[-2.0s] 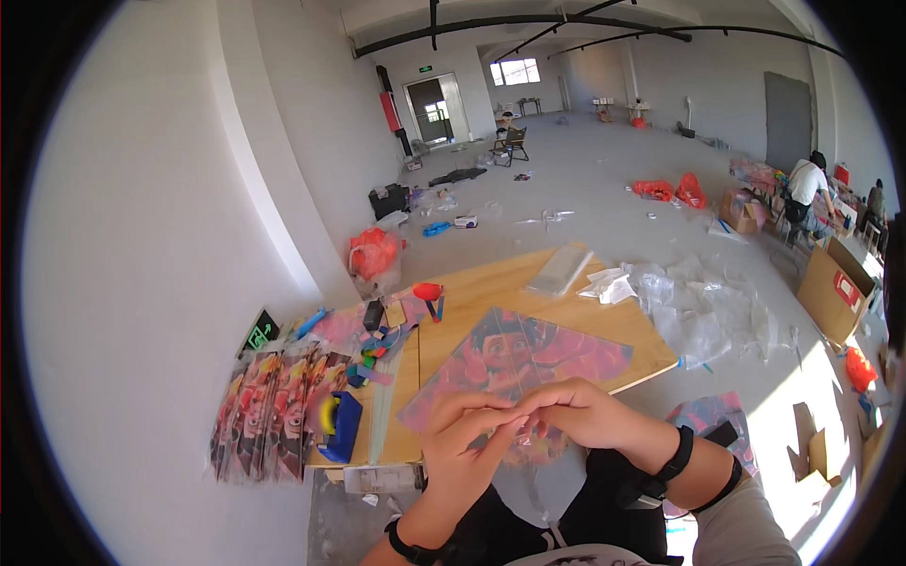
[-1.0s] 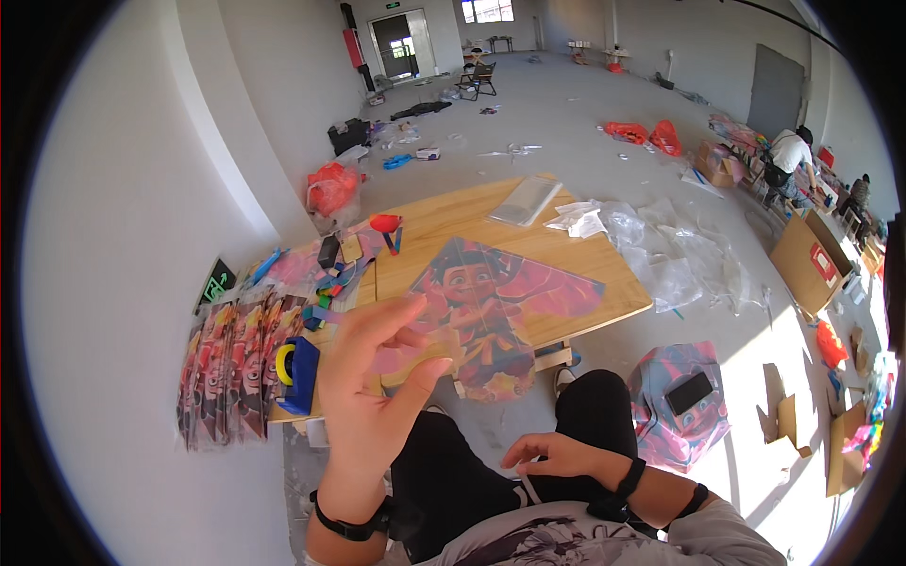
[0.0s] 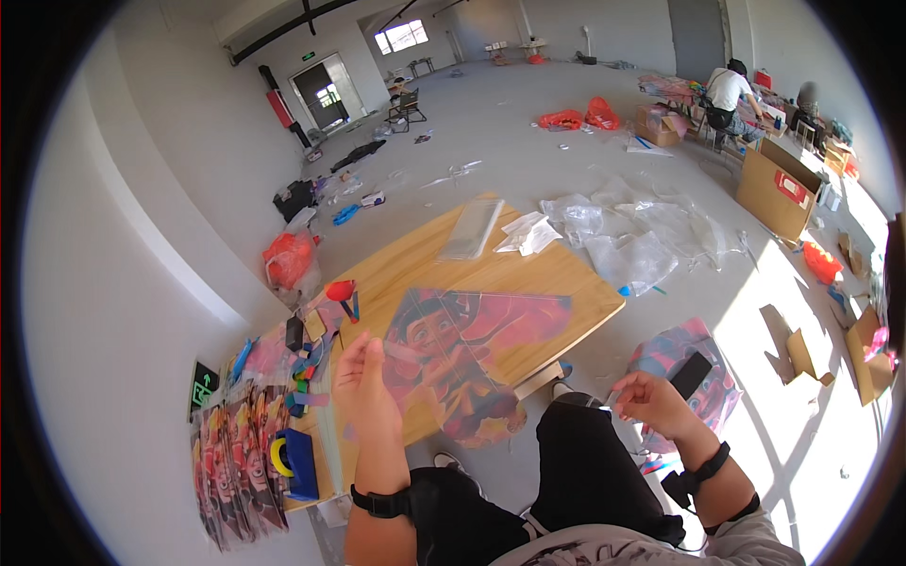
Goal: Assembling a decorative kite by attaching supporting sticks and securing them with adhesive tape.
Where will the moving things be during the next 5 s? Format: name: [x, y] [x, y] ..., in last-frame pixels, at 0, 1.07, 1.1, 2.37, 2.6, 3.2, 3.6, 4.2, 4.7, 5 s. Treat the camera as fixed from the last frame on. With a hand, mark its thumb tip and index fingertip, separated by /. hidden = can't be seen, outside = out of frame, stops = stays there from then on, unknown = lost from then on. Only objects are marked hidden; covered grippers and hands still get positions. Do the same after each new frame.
thin pale kite stick: [495, 374] [514, 297] [514, 298] [509, 304] [509, 304] [509, 303] [509, 304] [510, 303] [489, 299] [489, 304]
left hand: [377, 343]/[366, 332] [439, 296]/[433, 299] [440, 296]/[434, 299] [444, 300]/[439, 304] [444, 300]/[439, 304] [446, 301]/[441, 304] [443, 302]/[433, 299] [442, 307]/[441, 298] [460, 321]/[455, 300] [461, 322]/[458, 299]
right hand: [621, 408]/[618, 396] [586, 306]/[589, 296] [584, 304]/[588, 295] [577, 310]/[582, 300] [577, 310]/[582, 301] [577, 311]/[583, 307] [577, 314]/[586, 309] [582, 310]/[588, 308] [516, 313]/[499, 299] [480, 310]/[468, 305]

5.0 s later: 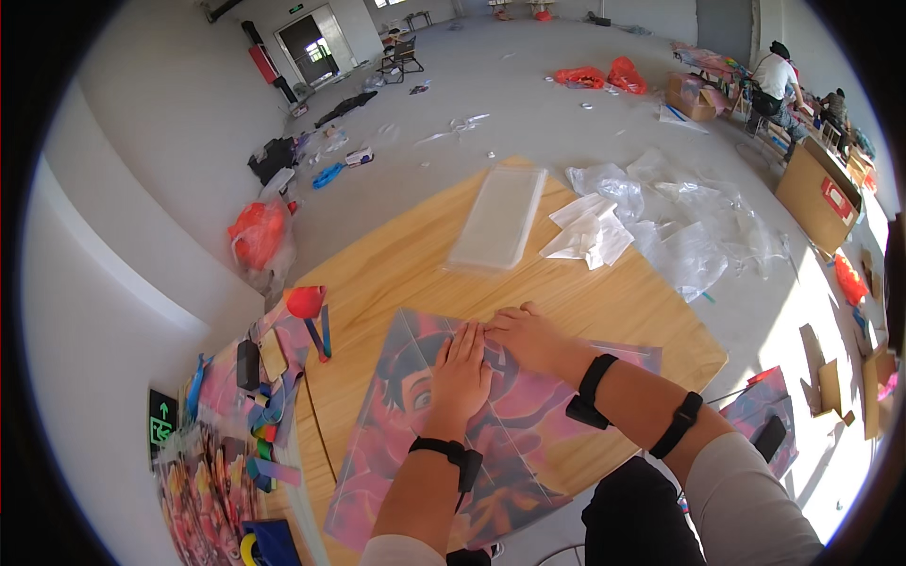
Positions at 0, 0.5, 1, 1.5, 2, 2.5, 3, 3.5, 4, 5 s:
thin pale kite stick: [527, 337] [521, 333] [521, 334] [531, 337] [538, 336] [538, 337] [557, 338] stops
right hand: [513, 346]/[495, 337] [544, 345]/[523, 341] [556, 349]/[532, 339] [597, 356]/[575, 350] [649, 367]/[628, 358] [679, 371]/[656, 364] [666, 365]/[664, 360] [647, 354]/[649, 354] [648, 355]/[651, 354] [653, 351]/[658, 349]

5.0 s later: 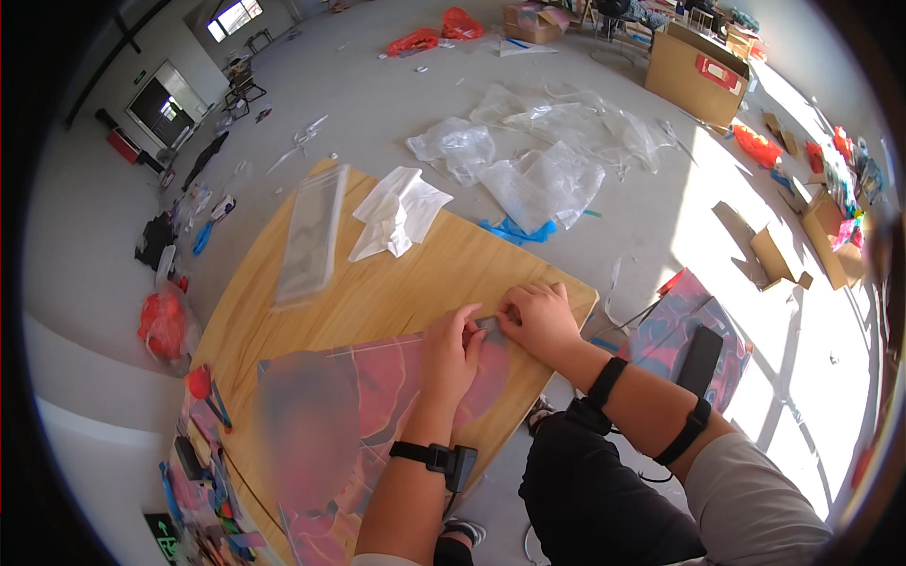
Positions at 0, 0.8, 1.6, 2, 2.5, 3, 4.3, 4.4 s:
left hand: [479, 333]/[479, 315] [476, 331]/[479, 322] [476, 329]/[475, 325] [478, 331]/[478, 327] [476, 330]/[476, 325] [476, 330]/[475, 318] [472, 342]/[479, 333] [473, 341]/[481, 332]
right hand: [504, 315]/[509, 311] [513, 324]/[497, 315] [495, 334]/[493, 323] [506, 332]/[500, 311] [490, 322]/[502, 317] [498, 326]/[504, 323] [521, 354]/[500, 323] [522, 353]/[501, 322]

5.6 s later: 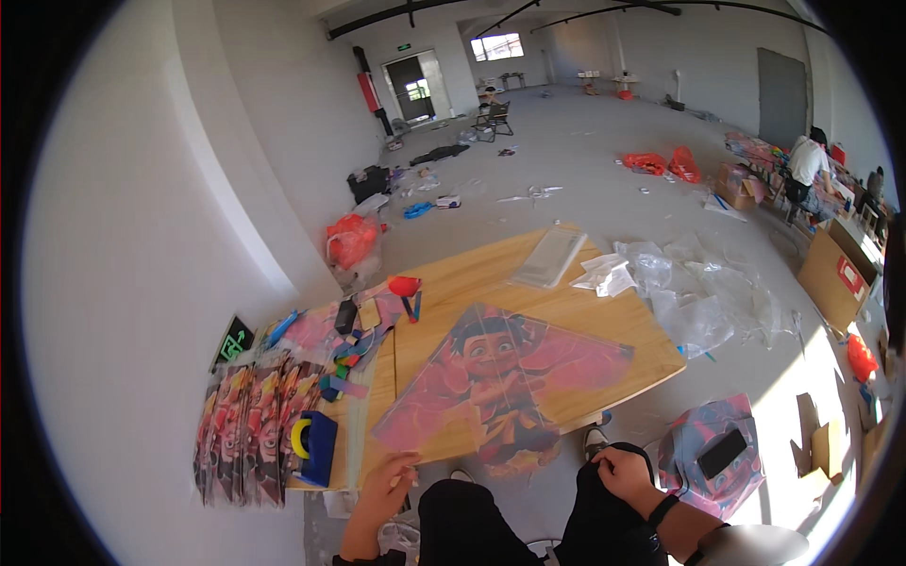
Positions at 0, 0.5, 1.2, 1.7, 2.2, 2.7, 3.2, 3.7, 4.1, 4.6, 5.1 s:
piece of clear tape: hidden hidden [302, 468] [322, 474] [302, 477] [384, 491] [515, 467] [571, 417] [576, 361] [560, 340] [550, 334]
left hand: [413, 475]/[419, 459] [304, 463]/[298, 459] [294, 462]/[303, 471] [322, 477]/[325, 479] [311, 486]/[307, 486] [387, 493]/[389, 489] [513, 477]/[511, 464] [565, 422]/[559, 415] [572, 373]/[569, 371] [555, 348]/[541, 339] [544, 342]/[533, 334]
right hand: [604, 463]/[599, 461] [619, 453]/[616, 453] [612, 455]/[609, 456] [611, 457]/[608, 457] [602, 457]/[599, 456] [563, 457]/[565, 452] [522, 471]/[525, 466] [577, 407]/[581, 401] [582, 352]/[585, 348] [568, 334]/[570, 310] [561, 325]/[564, 310]

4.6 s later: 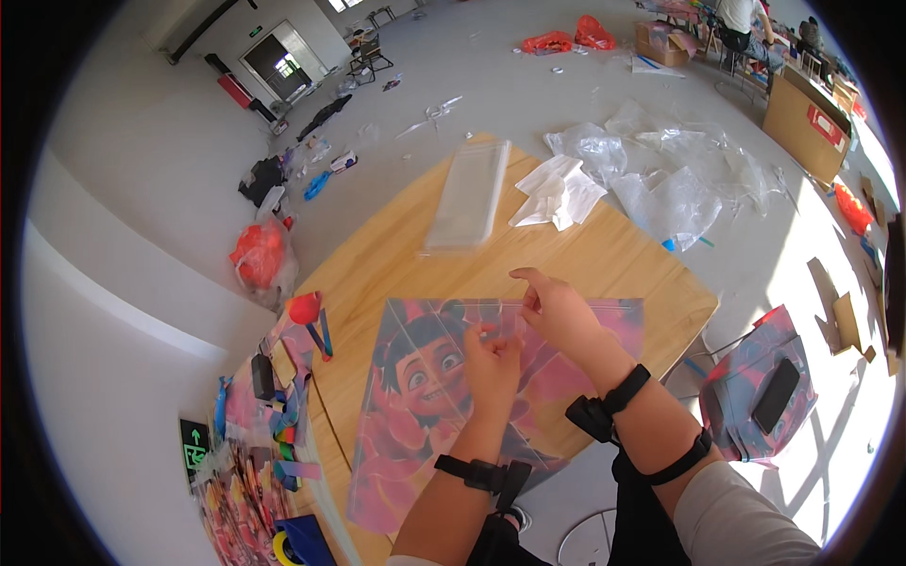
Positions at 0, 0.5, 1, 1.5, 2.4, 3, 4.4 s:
piece of clear tape: [518, 324] [502, 311] [501, 308] [501, 302] [505, 312] [501, 312] [506, 305]
left hand: [517, 337]/[491, 328] [498, 323]/[478, 316] [500, 324]/[496, 304] [497, 320]/[490, 302] [503, 317]/[479, 316] [502, 320]/[477, 320] [501, 319]/[504, 309]
right hand: [527, 312]/[517, 276] [511, 294]/[508, 271] [509, 305]/[502, 278] [511, 293]/[498, 261] [511, 298]/[506, 271] [511, 301]/[507, 276] [534, 271]/[531, 266]

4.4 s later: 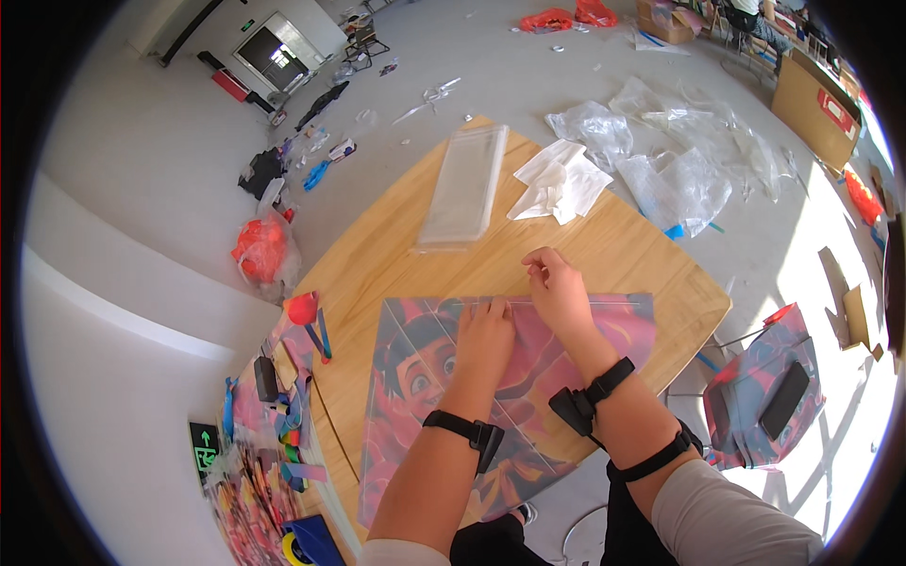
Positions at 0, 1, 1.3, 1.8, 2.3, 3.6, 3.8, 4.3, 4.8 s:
piece of clear tape: hidden hidden hidden hidden [318, 549] outside outside outside [540, 529]
left hand: [502, 318]/[505, 306] outside outside/[331, 565] [326, 527]/[332, 525] [311, 546]/[324, 542] outside outside outside [546, 521]/[538, 515]
right hand: [535, 268]/[532, 263] [594, 430]/[588, 419] [634, 460]/[630, 452] [666, 495]/[662, 494] [668, 469]/[665, 469] [637, 488]/[635, 479] outside/[526, 556] outside [547, 542]/[548, 537]

